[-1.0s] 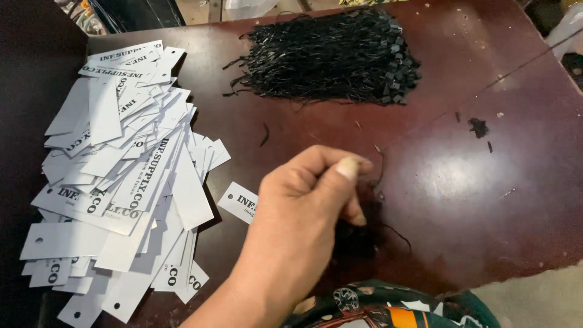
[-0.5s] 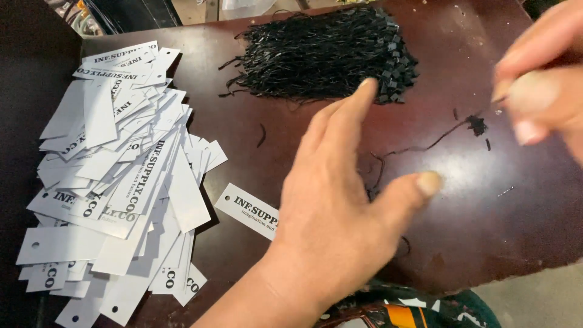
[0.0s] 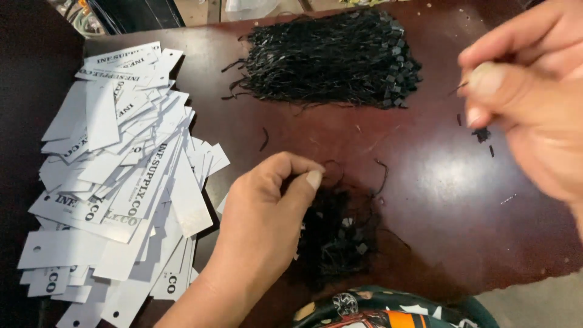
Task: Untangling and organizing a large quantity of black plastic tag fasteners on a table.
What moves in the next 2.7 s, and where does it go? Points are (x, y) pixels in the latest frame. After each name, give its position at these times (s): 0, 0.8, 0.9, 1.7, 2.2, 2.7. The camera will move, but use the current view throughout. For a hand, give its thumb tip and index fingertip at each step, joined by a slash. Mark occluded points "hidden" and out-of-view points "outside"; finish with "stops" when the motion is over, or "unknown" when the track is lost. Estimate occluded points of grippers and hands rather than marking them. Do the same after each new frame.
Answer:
single black string tag fastener: (401, 126) (377, 90) (351, 89) (331, 80) hidden hidden
left hand: (313, 176)/(321, 185) (272, 126)/(291, 134) (264, 102)/(272, 116) (254, 79)/(256, 87) (246, 88)/(229, 51) (341, 175)/(342, 141)
right hand: (470, 77)/(478, 50) (459, 56)/(467, 48) (428, 64)/(442, 56) (406, 70)/(407, 70) (420, 90)/(418, 76) (382, 195)/(388, 196)

